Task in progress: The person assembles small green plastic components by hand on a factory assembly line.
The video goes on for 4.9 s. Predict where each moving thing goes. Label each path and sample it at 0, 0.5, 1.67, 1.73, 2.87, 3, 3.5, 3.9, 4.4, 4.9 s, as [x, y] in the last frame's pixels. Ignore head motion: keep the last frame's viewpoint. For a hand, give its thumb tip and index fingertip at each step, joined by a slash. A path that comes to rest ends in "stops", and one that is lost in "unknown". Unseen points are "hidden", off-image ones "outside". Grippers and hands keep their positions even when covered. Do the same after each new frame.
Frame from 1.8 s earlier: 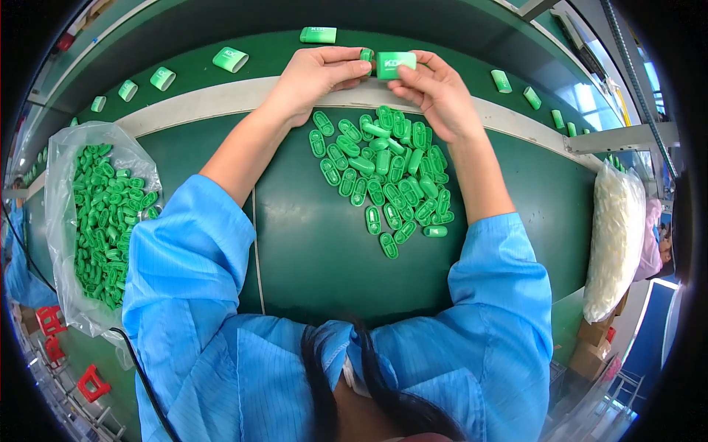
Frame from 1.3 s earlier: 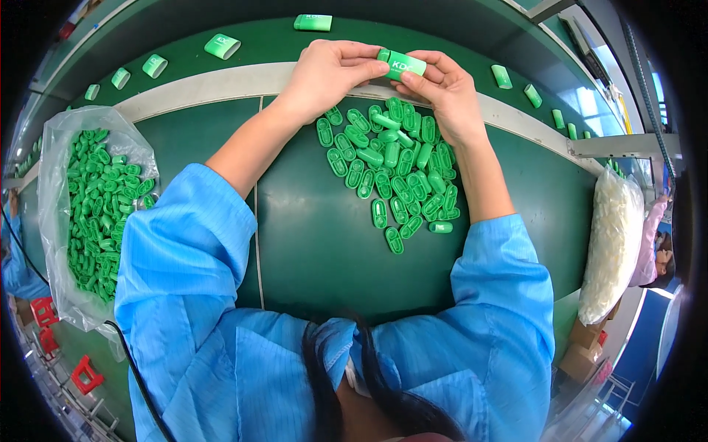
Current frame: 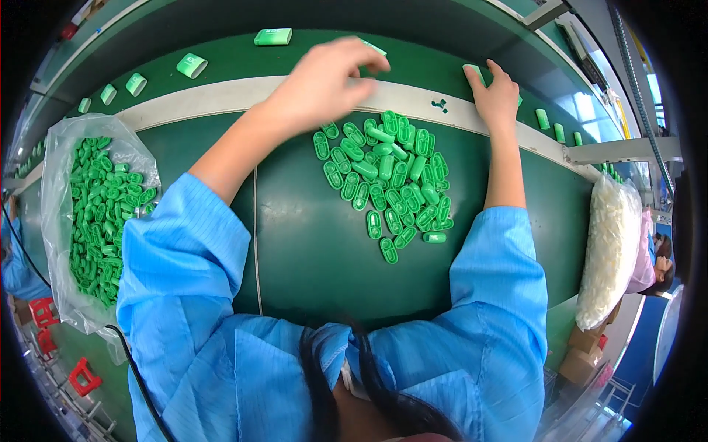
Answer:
green and white plastic shell: [473, 74] [429, 69] [401, 82] [401, 80] [396, 83] [401, 82] [398, 81] [387, 63] [308, 49] [308, 49]
green and white plastic shell: [449, 70] [449, 70] [449, 70] [449, 70] [449, 70] [449, 70] [449, 70] [444, 68] [439, 67] [399, 78]
green oval plastic cap: hidden [382, 102] [381, 69] [381, 69] [382, 76] [388, 75] [383, 75] hidden hidden hidden
green oval plastic cap: hidden hidden hidden hidden hidden hidden hidden [333, 118] [333, 118] [372, 65]
left hand: [374, 89]/[381, 65] [372, 103]/[383, 87] [378, 79]/[381, 62] [378, 81]/[381, 63] [370, 87]/[377, 63] [373, 85]/[384, 63] [372, 85]/[382, 61] [377, 59]/[368, 45] [323, 98]/[325, 88] [369, 72]/[376, 60]
right hand: [473, 71]/[489, 61] [422, 72]/[426, 64] [405, 84]/[399, 73] [404, 84]/[399, 73] [407, 87]/[401, 74] [413, 86]/[405, 75] [405, 88]/[403, 73] [400, 67]/[408, 53] [431, 73]/[442, 49] [398, 81]/[397, 72]

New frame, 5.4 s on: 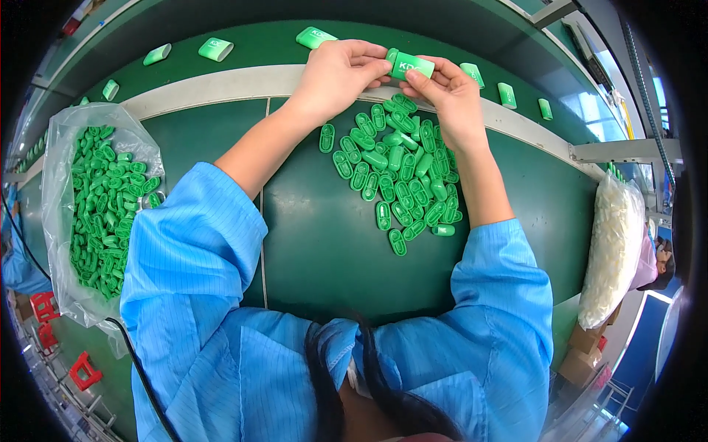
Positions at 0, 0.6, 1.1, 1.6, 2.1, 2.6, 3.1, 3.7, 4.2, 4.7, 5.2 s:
green and white plastic shell: [413, 67] [412, 71] [408, 66] [205, 49] stops
green and white plastic shell: [471, 75] [471, 75] [471, 75] [436, 64] [433, 65] [411, 73] [406, 73] [390, 45] [275, 37] stops
green and white plastic shell: [507, 95] [507, 95] [507, 95] [507, 95] [507, 95] [507, 95] [507, 95] [432, 69] [430, 79] [419, 73] [424, 73]
green oval plastic cap: [326, 138] [326, 138] [326, 138] [326, 138] [379, 67] [390, 64] [389, 68] hidden hidden hidden hidden
green oval plastic cap: hidden hidden hidden [408, 102] [408, 102] [408, 102] [408, 102] [408, 102] [408, 98] [396, 57] [397, 59]
left hand: [385, 66]/[383, 54] [392, 74]/[387, 58] [388, 73]/[389, 48] [341, 66]/[330, 56] [382, 82]/[385, 65] [391, 76]/[387, 59] [390, 83]/[390, 54] [374, 48]/[376, 30] [399, 107]/[402, 83] [395, 66]/[392, 58] [396, 70]/[390, 60]
right hand: [410, 74]/[411, 61] [410, 78]/[409, 64] [407, 75]/[411, 57] [428, 68]/[437, 55] [440, 66]/[438, 63] [413, 79]/[411, 63] [410, 86]/[414, 67] [437, 60]/[446, 48] [431, 78]/[435, 67] [419, 77]/[417, 67] [423, 78]/[421, 68]

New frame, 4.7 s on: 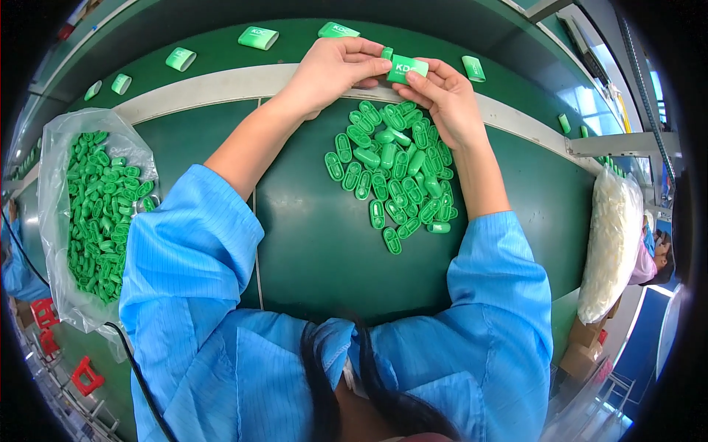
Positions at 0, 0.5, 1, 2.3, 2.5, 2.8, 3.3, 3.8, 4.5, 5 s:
green and white plastic shell: [408, 70] [413, 69] [409, 70] [347, 42] stops
green and white plastic shell: [473, 69] [473, 69] [473, 69] [427, 64] [412, 69] [408, 74] [402, 75] [402, 76] [403, 73] [395, 67]
green oval plastic cap: hidden hidden hidden hidden [383, 74] [377, 59] [386, 69] [385, 67] [386, 64] [385, 60]
left hand: [386, 63]/[383, 55] [387, 67]/[381, 57] [391, 73]/[386, 56] [387, 121]/[397, 102] [382, 85]/[380, 70] [379, 65]/[379, 57] [385, 79]/[384, 62] [383, 75]/[388, 68] [385, 76]/[381, 61] [381, 83]/[379, 55]
right hand: [411, 74]/[409, 64] [415, 74]/[413, 64] [410, 78]/[412, 61] [429, 64]/[430, 51] [412, 77]/[409, 59] [405, 82]/[405, 69] [402, 86]/[402, 67] [404, 87]/[405, 66] [404, 83]/[403, 65] [396, 79]/[405, 60]

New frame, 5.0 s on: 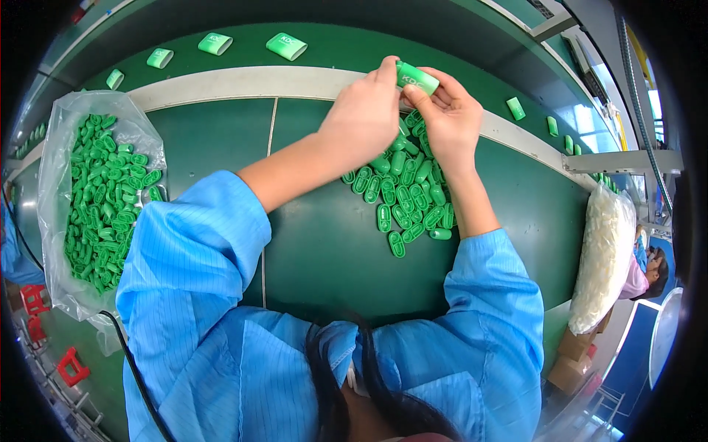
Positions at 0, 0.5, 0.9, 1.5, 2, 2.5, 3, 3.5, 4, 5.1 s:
green and white plastic shell: [417, 78] [391, 52] [359, 44] stops
green and white plastic shell: [515, 108] [506, 99] [501, 95] [417, 89] [428, 90] [421, 89] [417, 88] [394, 55] [328, 43] [328, 43]
green and white plastic shell: [552, 126] [552, 126] [552, 126] [552, 126] [552, 126] [552, 126] [552, 126] [552, 126] [512, 92] [433, 90]
green oval plastic cap: hidden [407, 118] [405, 118] [389, 78] [391, 72] [399, 79] [399, 80] hidden hidden hidden
left hand: [395, 91]/[394, 64] [369, 44]/[376, 22] [392, 113]/[416, 109] [390, 81]/[391, 75] [393, 74]/[397, 68] [398, 86]/[399, 73] [396, 95]/[398, 72] [384, 51]/[376, 37] [355, 117]/[377, 101] [402, 83]/[403, 70]
right hand: [409, 88]/[418, 70] [489, 84]/[493, 75] [493, 94]/[505, 77] [415, 92]/[410, 79] [422, 94]/[418, 83] [415, 94]/[414, 80] [412, 95]/[414, 77] [451, 77]/[452, 70] [512, 87]/[524, 78] [422, 95]/[417, 81]

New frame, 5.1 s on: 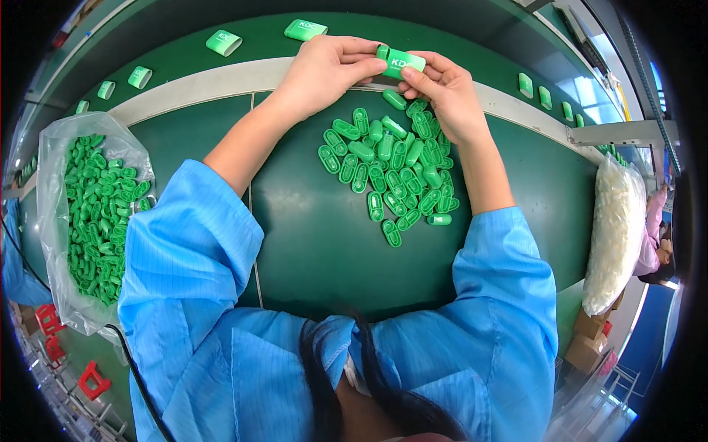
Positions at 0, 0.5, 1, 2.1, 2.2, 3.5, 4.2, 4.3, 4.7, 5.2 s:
green and white plastic shell: [405, 64] [397, 62] [393, 58] [257, 34] stops
green and white plastic shell: [525, 85] [525, 85] [525, 85] [443, 55] [426, 55] [395, 64] [367, 29] [346, 26] stops
green and white plastic shell: [545, 97] [545, 97] [545, 97] [545, 97] [545, 97] [545, 97] [545, 97] [545, 97] [479, 65] [404, 57]
green oval plastic cap: [394, 99] [394, 99] [394, 99] [393, 71] [384, 53] [377, 62] hidden hidden hidden hidden
green oval plastic cap: hidden hidden hidden hidden hidden hidden [409, 104] [409, 104] [382, 80] [370, 48]
left hand: [382, 63]/[383, 50] [384, 67]/[382, 47] [365, 72]/[367, 43] [386, 86]/[389, 71] [384, 66]/[381, 57] [375, 76]/[375, 52] [358, 22]/[358, 7] [396, 77]/[397, 67] [375, 84]/[382, 70] [371, 53]/[370, 41]
right hand: [405, 73]/[400, 60] [406, 74]/[406, 56] [401, 68]/[405, 55] [449, 54]/[448, 52] [435, 56]/[428, 51] [400, 76]/[402, 61] [439, 53]/[436, 46] [443, 50]/[438, 42] [480, 60]/[490, 54] [404, 62]/[400, 49]

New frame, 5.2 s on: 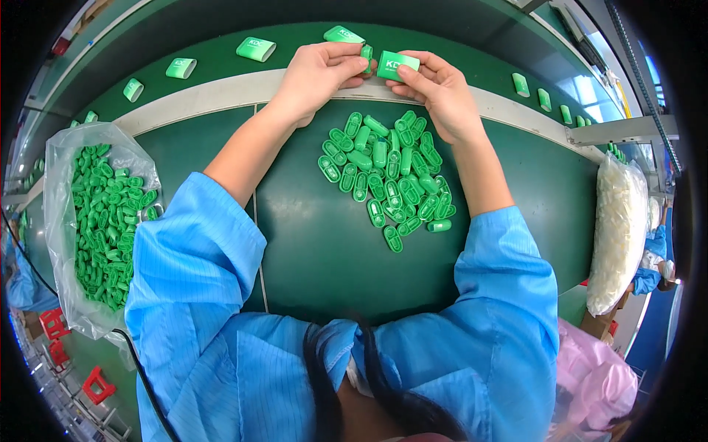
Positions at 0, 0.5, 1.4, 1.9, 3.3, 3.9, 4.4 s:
green and white plastic shell: [398, 66] [394, 73] [399, 64] [335, 38] stops
green and white plastic shell: [520, 84] [520, 84] [520, 84] [518, 87] [399, 78] [402, 80] [398, 84]
green oval plastic cap: [366, 57] [376, 63] [386, 55] hidden hidden hidden hidden
left hand: [367, 62]/[366, 50] [372, 72]/[370, 57] [392, 68]/[381, 52] [393, 88]/[407, 73] [381, 76]/[377, 64] [379, 76]/[377, 69] [381, 84]/[376, 71]
right hand: [400, 69]/[396, 56] [397, 78]/[396, 62] [411, 63]/[410, 54] [517, 81]/[524, 71] [403, 83]/[400, 66] [411, 82]/[404, 68] [403, 88]/[400, 71]

